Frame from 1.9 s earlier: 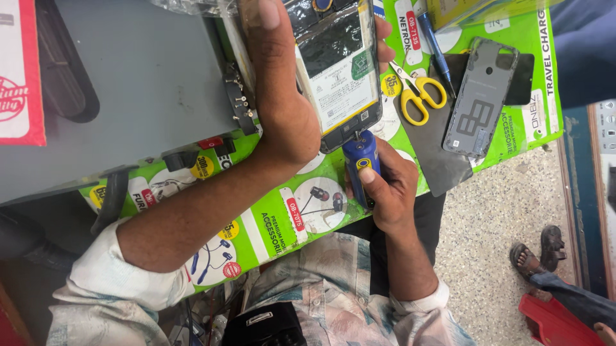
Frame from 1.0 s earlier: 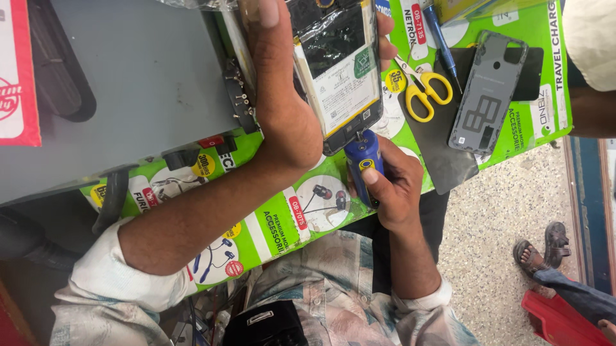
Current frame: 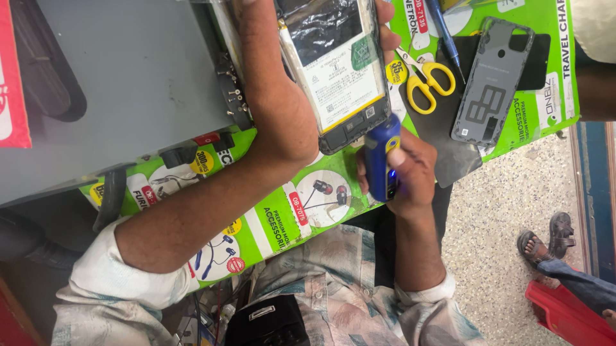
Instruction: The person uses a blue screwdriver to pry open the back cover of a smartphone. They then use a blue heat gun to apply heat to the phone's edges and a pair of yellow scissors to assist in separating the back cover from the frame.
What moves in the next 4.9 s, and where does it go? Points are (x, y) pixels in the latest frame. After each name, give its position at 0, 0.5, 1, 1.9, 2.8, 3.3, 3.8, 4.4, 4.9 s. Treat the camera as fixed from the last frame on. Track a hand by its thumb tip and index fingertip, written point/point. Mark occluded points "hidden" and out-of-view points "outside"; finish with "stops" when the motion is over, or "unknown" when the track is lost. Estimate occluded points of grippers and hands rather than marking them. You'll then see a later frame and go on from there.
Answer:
smartphone with exposed battery: (332, 56) (333, 50) (333, 49) (332, 45) (326, 25) (328, 28) (331, 26) stops
blue handheld electric tool: (382, 159) (368, 164) (366, 161) (365, 157) (370, 160) (370, 158) (373, 159) (399, 156) (374, 159)
left hand: outside/(352, 25) (249, 1)/(350, 19) outside/(350, 23) outside/(345, 4) outside/(368, 4) outside/(365, 9) outside/(361, 14) outside outside
right hand: (400, 151)/(372, 142) (372, 170)/(353, 141) (370, 167)/(353, 138) (369, 162)/(354, 131) (372, 166)/(358, 132) (377, 164)/(361, 130) (381, 163)/(363, 134) (422, 156)/(385, 127) (384, 159)/(363, 134)

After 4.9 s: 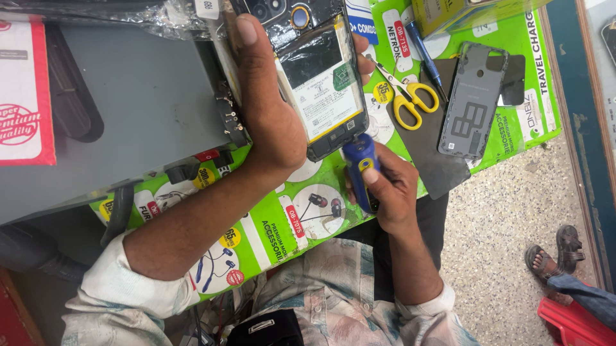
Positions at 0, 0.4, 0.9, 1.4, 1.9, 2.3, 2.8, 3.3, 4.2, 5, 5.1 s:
smartphone with exposed battery: (312, 60) (310, 60) (313, 59) (310, 60) (318, 58) (301, 63) (266, 50) outside (304, 39) (313, 43) (310, 40)
blue handheld electric tool: (363, 171) (362, 172) (366, 168) (374, 172) (365, 174) (365, 168) (360, 166) (365, 152) (362, 167) (369, 173) (370, 174)
left hand: (233, 31)/(335, 39) (231, 30)/(337, 40) (230, 27)/(338, 44) (224, 23)/(338, 36) (237, 15)/(346, 32) (266, 35)/outside outside outside outside/(343, 21) outside/(347, 15) outside/(348, 17)
right hand: (371, 171)/(353, 149) (364, 176)/(349, 148) (375, 168)/(356, 143) (383, 172)/(358, 155) (375, 175)/(356, 151) (364, 181)/(347, 152) (360, 184)/(345, 147) (370, 166)/(348, 139) (367, 170)/(349, 159) (377, 178)/(352, 163) (379, 179)/(354, 162)

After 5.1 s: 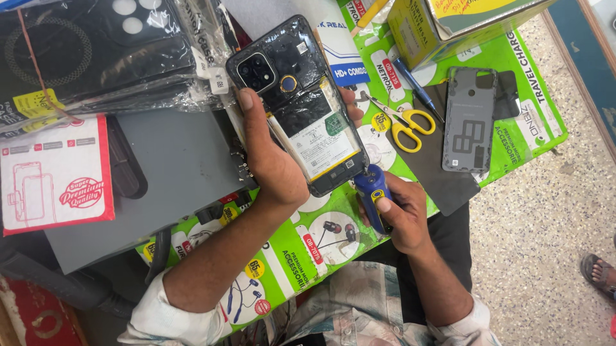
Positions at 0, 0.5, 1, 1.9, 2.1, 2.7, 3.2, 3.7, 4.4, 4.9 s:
blue handheld electric tool: (374, 198) (374, 199) (366, 199) (364, 199) (364, 197) (368, 193) (368, 194) (362, 198) (373, 193) (412, 183)
left hand: (235, 91)/(326, 86) (315, 94)/(327, 87) (313, 96)/(325, 87) (314, 96)/(326, 88) (317, 97)/(327, 90) (314, 103)/(330, 98) (323, 112)/(337, 99) (304, 104)/(322, 98) (301, 101)/(323, 96) (295, 97)/(319, 92)
right hand: (381, 202)/(361, 190) (379, 207)/(360, 191) (367, 207)/(355, 186) (366, 207)/(355, 185) (366, 202)/(356, 184) (371, 195)/(358, 193) (370, 193)/(358, 195) (366, 203)/(352, 190) (382, 195)/(361, 186) (437, 176)/(392, 174)

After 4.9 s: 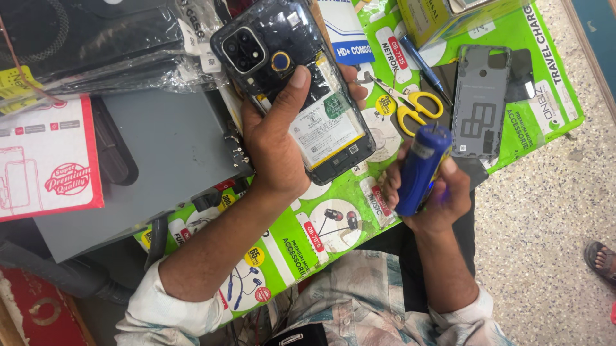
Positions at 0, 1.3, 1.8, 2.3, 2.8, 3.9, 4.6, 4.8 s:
smartphone with exposed battery: (296, 86) (291, 92) (290, 92) (290, 92) (291, 90) (324, 96) (310, 90) (309, 95)
blue handheld electric tool: (422, 169) (359, 190) (362, 185) (363, 183) (362, 179) (376, 191) (378, 181) (380, 186)
left hand: (299, 71)/(325, 66) (297, 82)/(323, 75) (298, 83)/(319, 74) (302, 89)/(318, 76) (302, 87)/(323, 75) (337, 92)/(355, 78) (321, 80)/(338, 67) (320, 79)/(336, 67)
right hand: (449, 162)/(400, 158) (359, 201)/(353, 173) (358, 195)/(353, 167) (361, 189)/(352, 171) (362, 182)/(352, 173) (376, 201)/(365, 175) (383, 188)/(366, 178) (385, 189)/(369, 180)

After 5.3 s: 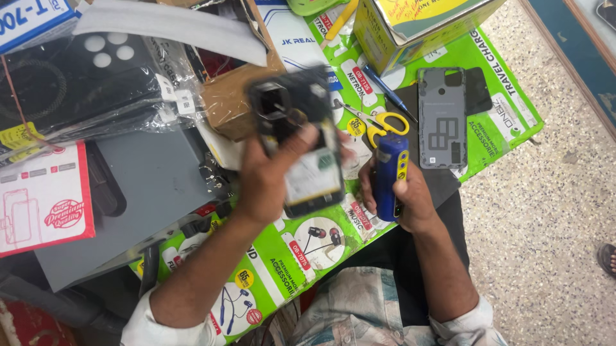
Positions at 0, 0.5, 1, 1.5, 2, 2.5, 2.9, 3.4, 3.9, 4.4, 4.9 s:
smartphone with exposed battery: (298, 140) (357, 166) (392, 137) (328, 90) (331, 84) (338, 93) (343, 112) (338, 107) (343, 112) stops
blue handheld electric tool: (391, 177) (398, 171) (435, 161) (367, 178) (354, 186) (352, 189) (369, 173) (361, 180) (357, 180) (358, 180) (357, 185)
left hand: (312, 132)/(328, 126) (362, 170)/(355, 145) (370, 182)/(374, 183) (304, 130)/(323, 123) (310, 137)/(327, 140) (316, 138)/(331, 153) (310, 138)/(329, 147) (304, 133)/(327, 133) (306, 134)/(328, 138) stops
right hand: (399, 186)/(370, 166) (361, 193)/(376, 157) (411, 159)/(427, 144) (371, 182)/(358, 158) (347, 195)/(351, 165) (344, 199)/(347, 170) (361, 182)/(356, 164) (358, 188)/(355, 163) (352, 190)/(352, 162) (353, 188)/(355, 159) (349, 194)/(351, 164)

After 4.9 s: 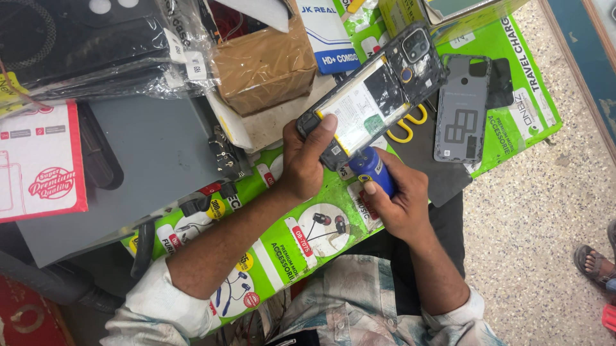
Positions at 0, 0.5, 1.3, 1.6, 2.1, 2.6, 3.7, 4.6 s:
smartphone with exposed battery: (371, 95) (372, 95) (372, 94) (372, 93) (372, 94) (369, 109) (399, 148) (399, 148)
blue handheld electric tool: (372, 175) (372, 174) (374, 173) (374, 171) (376, 174) (416, 168) (382, 178) (383, 180)
left hand: (329, 120)/(349, 126) (329, 122)/(344, 130) (328, 120)/(339, 141) (328, 119)/(340, 138) (329, 120)/(338, 137) (325, 128)/(343, 132) (362, 174)/(377, 150) (364, 173)/(369, 151)
right hand: (364, 184)/(367, 152) (367, 183)/(370, 150) (369, 182)/(372, 150) (370, 180)/(373, 148) (374, 178)/(372, 148) (439, 164)/(401, 145) (371, 190)/(372, 159) (374, 193)/(384, 155)

